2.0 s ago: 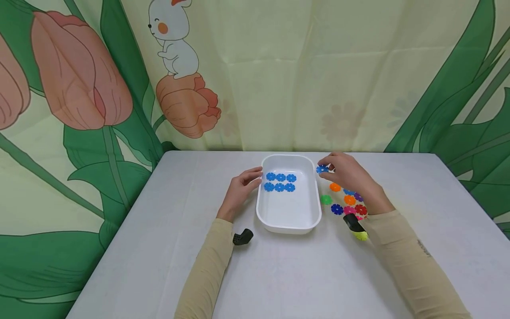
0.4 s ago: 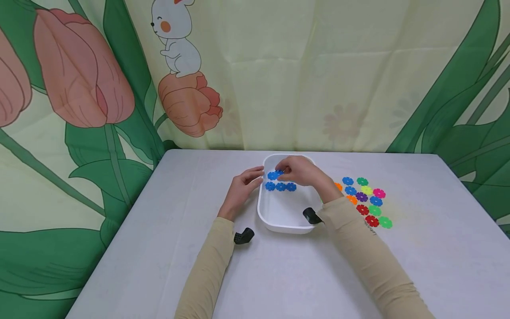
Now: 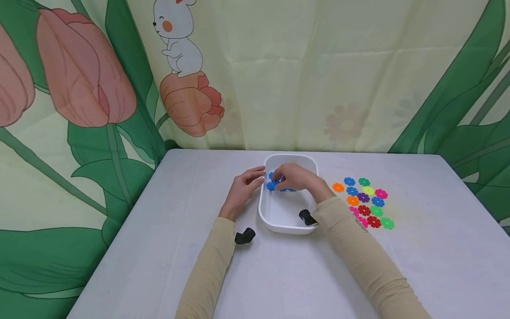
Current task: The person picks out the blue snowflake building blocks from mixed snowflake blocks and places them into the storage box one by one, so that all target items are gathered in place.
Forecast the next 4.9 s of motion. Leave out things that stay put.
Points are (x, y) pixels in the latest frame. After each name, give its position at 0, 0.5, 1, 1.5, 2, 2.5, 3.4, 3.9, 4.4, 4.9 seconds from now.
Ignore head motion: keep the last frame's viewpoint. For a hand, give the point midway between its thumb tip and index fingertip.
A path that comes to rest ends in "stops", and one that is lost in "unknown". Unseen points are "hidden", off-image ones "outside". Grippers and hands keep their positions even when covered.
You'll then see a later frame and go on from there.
blue snowflake block: (275, 183) (270, 191) (270, 194) stops
right hand: (276, 186) (273, 193) (273, 195) (274, 196) (272, 196) (272, 196) (296, 168) (342, 175) (368, 184) (378, 195)

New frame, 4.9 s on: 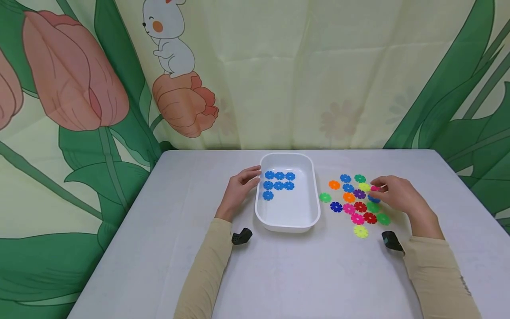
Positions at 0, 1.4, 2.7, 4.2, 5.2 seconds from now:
blue snowflake block: (374, 198) (372, 197) (374, 196) (318, 165) (278, 161)
right hand: (373, 192) (375, 199) (373, 199) (320, 167) (280, 164)

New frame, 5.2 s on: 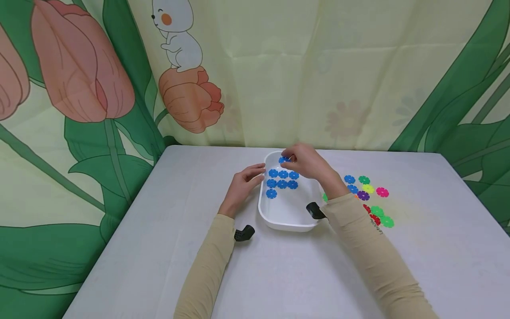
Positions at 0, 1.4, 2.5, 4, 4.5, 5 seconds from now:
blue snowflake block: (284, 159) (282, 187) (281, 193) stops
right hand: (285, 162) (284, 190) (282, 196) (283, 188) (296, 168) (335, 163)

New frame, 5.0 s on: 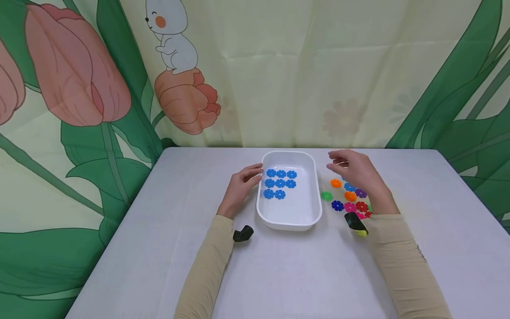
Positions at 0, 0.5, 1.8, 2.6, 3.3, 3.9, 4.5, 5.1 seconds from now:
blue snowflake block: (350, 187) (350, 187) (349, 184) (348, 183) (330, 166) (305, 160) (284, 170) (282, 182)
right hand: (332, 161) (353, 179) (349, 187) (348, 188) (330, 169) (306, 162) (286, 170) (285, 184)

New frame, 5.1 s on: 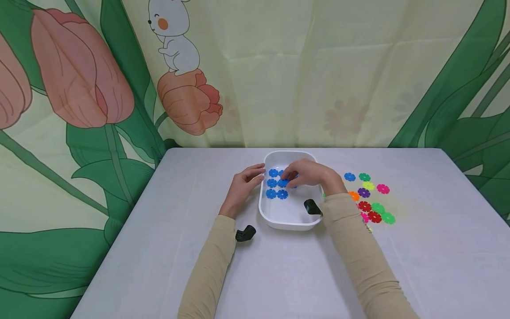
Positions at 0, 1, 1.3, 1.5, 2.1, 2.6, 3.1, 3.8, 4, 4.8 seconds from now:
blue snowflake block: (284, 182) (287, 186) (290, 189) (290, 189) (289, 192) (290, 193) stops
right hand: (287, 184) (291, 187) (292, 190) (292, 191) (292, 195) stops

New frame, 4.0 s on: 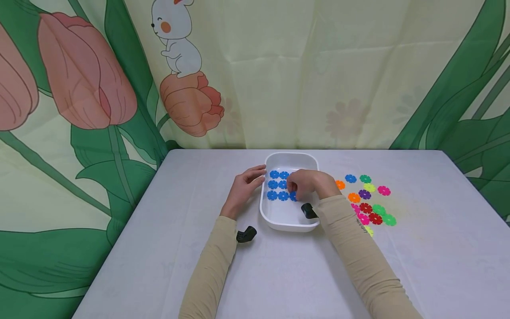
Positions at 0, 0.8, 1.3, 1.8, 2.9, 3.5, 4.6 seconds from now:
right hand: (297, 198) (296, 197) (295, 195) (295, 196) (299, 169) (350, 164) (354, 179)

